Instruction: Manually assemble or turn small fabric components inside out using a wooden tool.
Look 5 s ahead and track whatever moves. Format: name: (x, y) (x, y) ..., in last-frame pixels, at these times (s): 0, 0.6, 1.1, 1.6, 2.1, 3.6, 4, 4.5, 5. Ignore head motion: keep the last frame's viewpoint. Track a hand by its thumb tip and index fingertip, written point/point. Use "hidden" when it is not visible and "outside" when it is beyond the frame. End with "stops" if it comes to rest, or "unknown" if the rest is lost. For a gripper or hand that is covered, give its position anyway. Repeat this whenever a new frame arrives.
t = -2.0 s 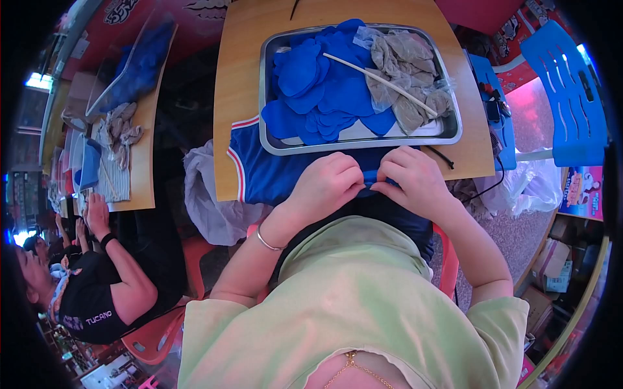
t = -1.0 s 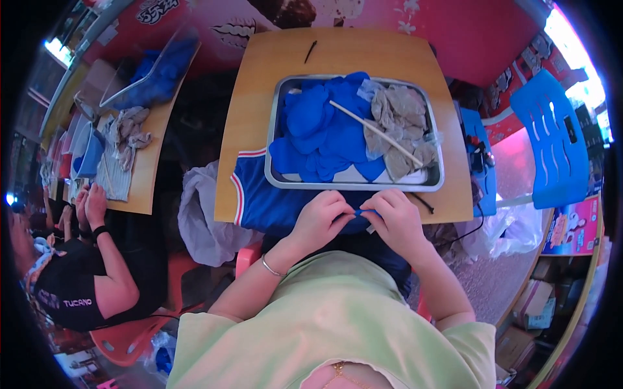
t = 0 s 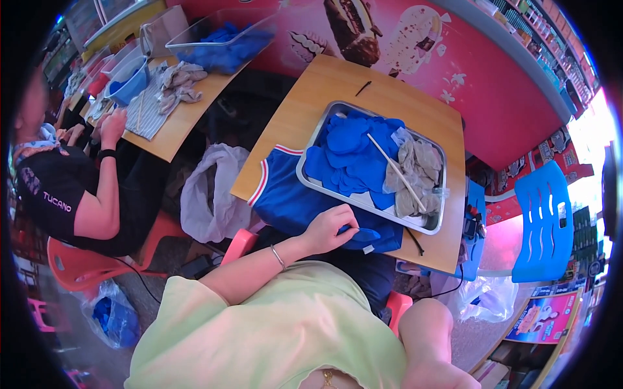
small blue fabric piece: (363, 234) (373, 245) (379, 256) (416, 271) (446, 282) (481, 288) hidden hidden hidden
left hand: (357, 229)/(355, 227) (365, 242)/(364, 238) (371, 259)/(370, 254) (366, 255)/(365, 227) unknown
right hand: outside (378, 259)/(389, 247) (372, 263)/(380, 251) (384, 256)/(389, 248) (455, 295)/(461, 293) (482, 287)/(479, 289) (489, 287)/(486, 288) (515, 302)/(519, 300) (411, 184)/(411, 178)

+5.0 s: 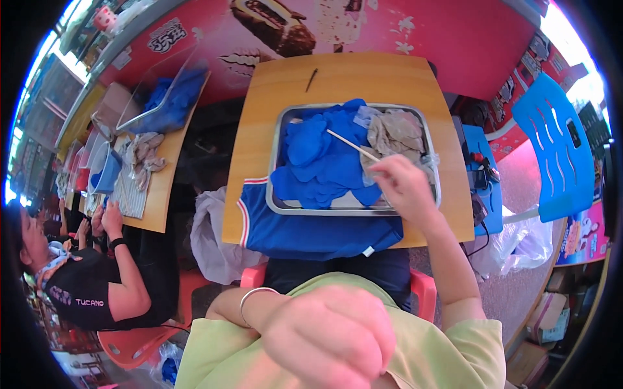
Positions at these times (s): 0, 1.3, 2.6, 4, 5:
small blue fabric piece: hidden (337, 173) (340, 179) (336, 189) (343, 180)
left hand: outside/(359, 383) (328, 176)/(320, 165) (338, 196)/(333, 197) (339, 196)/(333, 196) (343, 190)/(341, 188)
right hand: (386, 173)/(382, 166) (355, 168)/(354, 162) (351, 189)/(362, 171) (352, 194)/(349, 184) (354, 192)/(358, 183)

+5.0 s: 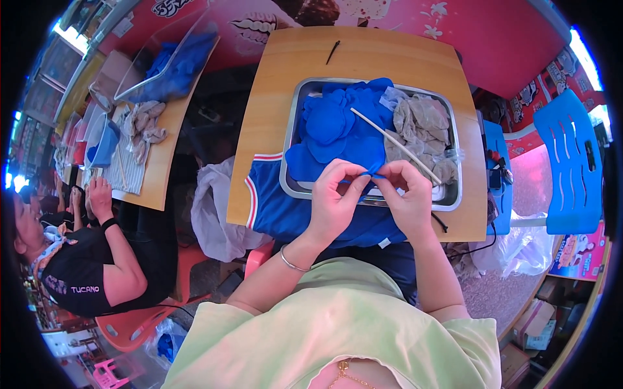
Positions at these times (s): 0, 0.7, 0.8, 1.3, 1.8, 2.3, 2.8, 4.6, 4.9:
small blue fabric piece: (370, 165) (372, 177) (373, 175) (370, 184) (377, 185) (376, 178) (373, 162) (391, 179) (391, 180)
left hand: (369, 177)/(366, 174) (367, 174)/(367, 169) (368, 176)/(369, 171) (364, 178)/(366, 172) (373, 186)/(381, 186) (377, 188)/(374, 184) (347, 163)/(353, 148) (375, 187)/(372, 170) (379, 191)/(379, 187)
right hand: (380, 180)/(385, 171) (385, 178)/(385, 166) (388, 177)/(386, 164) (385, 184)/(382, 176) (390, 176)/(389, 166) (389, 177)/(389, 165) (379, 190)/(389, 185) (393, 188)/(397, 173) (394, 189)/(401, 175)

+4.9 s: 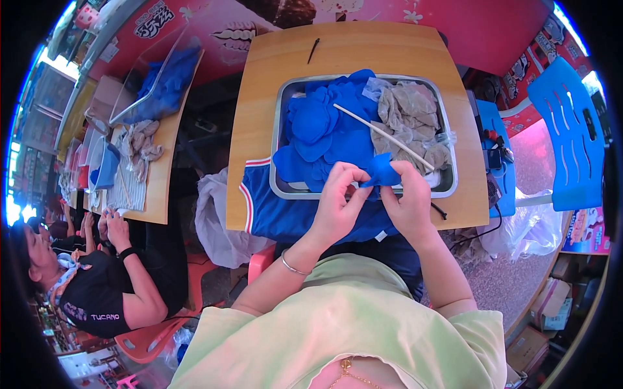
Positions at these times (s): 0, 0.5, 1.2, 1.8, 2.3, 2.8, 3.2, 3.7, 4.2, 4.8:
small blue fabric piece: (380, 172) (373, 174) (371, 177) (372, 184) (369, 182) (372, 185) (370, 196) (362, 183) (367, 177) (344, 192)
left hand: (368, 185)/(368, 181) (359, 183)/(359, 174) (365, 187)/(364, 181) (363, 183)/(362, 177) (367, 190)/(362, 183) (367, 182)/(367, 178) (363, 179)/(367, 168) (342, 174)/(347, 147) (338, 192)/(336, 140) (343, 198)/(325, 141)
right hand: (385, 182)/(389, 166) (377, 186)/(381, 167) (380, 184)/(388, 165) (384, 184)/(389, 158) (381, 186)/(382, 165) (383, 180)/(384, 165) (380, 182)/(387, 168) (372, 188)/(381, 179) (383, 171)/(387, 166) (367, 170)/(366, 166)

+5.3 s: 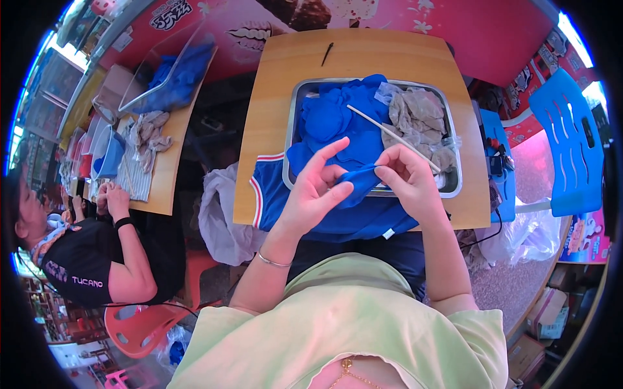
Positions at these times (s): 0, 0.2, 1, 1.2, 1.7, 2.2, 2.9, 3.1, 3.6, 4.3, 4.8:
wooden stick: (395, 136) (395, 136) (388, 124) (375, 163) (380, 175) (362, 187) (362, 189) (367, 184) (361, 188) stops
small blue fabric piece: (357, 183) (352, 169) (316, 165) (311, 161) (312, 158) (330, 172) (336, 172) (339, 170) (330, 183) stops
left hand: (352, 184)/(346, 140) (345, 168)/(336, 136) (309, 155)/(320, 153) (302, 150)/(315, 149) (302, 146)/(316, 150) (337, 163)/(337, 162) (322, 160)/(343, 164) (328, 167)/(345, 169) (335, 168)/(340, 147) (330, 167)/(332, 147) (321, 168)/(329, 147)
right hand: (378, 168)/(382, 163) (377, 165)/(381, 164) (407, 138)/(404, 127) (404, 173)/(399, 162) (406, 183)/(402, 172) (390, 194)/(386, 184) (384, 197)/(379, 189) (381, 200)/(378, 191) (386, 198)/(381, 189) (382, 199)/(381, 189) (376, 208)/(373, 200)

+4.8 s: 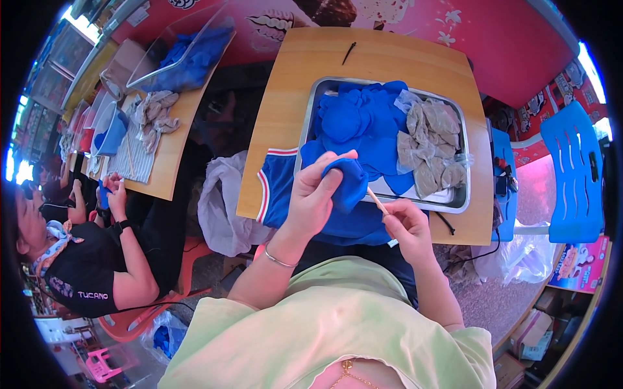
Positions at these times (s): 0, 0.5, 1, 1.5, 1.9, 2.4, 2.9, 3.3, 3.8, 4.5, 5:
wooden stick: (372, 194) (377, 193) (372, 207) (387, 199) (400, 177) (417, 159) (443, 161) (400, 204) (382, 208) (381, 201) (374, 227)
small blue fabric piece: (348, 184) (346, 180) (352, 189) (337, 174) (371, 196) (381, 202) (368, 201) (349, 184) (360, 197) (353, 194) (343, 213)
left hand: (341, 171)/(351, 150) (343, 174)/(348, 159) (342, 183)/(348, 168) (331, 170)/(332, 155) (375, 205)/(380, 193) (378, 217)/(382, 203) (359, 200)/(362, 188) (331, 177)/(343, 167) (349, 190)/(357, 181) (342, 178)/(352, 175) (364, 179)/(364, 191)
right hand: (387, 216)/(384, 207) (399, 209)/(398, 196) (388, 221)/(383, 214) (398, 213)/(396, 207) (385, 207)/(397, 195) (395, 204)/(398, 198) (418, 189)/(415, 183) (421, 213)/(418, 210) (396, 214)/(394, 214) (397, 215)/(393, 217) (392, 228)/(396, 221)

